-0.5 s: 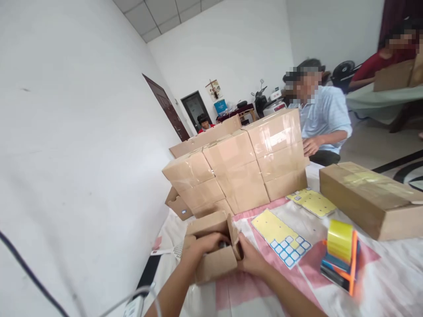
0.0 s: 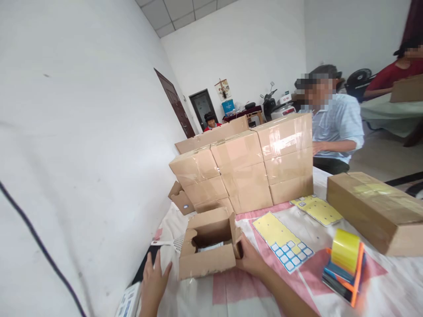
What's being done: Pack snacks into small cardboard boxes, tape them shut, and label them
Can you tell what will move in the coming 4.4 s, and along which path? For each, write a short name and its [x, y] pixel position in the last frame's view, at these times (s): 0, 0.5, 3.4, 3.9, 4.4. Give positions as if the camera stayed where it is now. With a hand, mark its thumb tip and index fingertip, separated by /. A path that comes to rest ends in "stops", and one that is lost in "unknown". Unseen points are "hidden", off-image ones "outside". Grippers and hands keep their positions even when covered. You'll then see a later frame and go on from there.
small cardboard box: [209, 245] [211, 247] [213, 273] [215, 277] [219, 296]
left hand: [168, 260]/[160, 252] [170, 281]/[167, 273] [189, 260]/[195, 241] [194, 256]/[193, 253] [195, 262]/[198, 255]
right hand: [232, 262]/[231, 234] [232, 261]/[230, 238] [239, 268]/[233, 270] [249, 276]/[237, 258] outside/[236, 282]

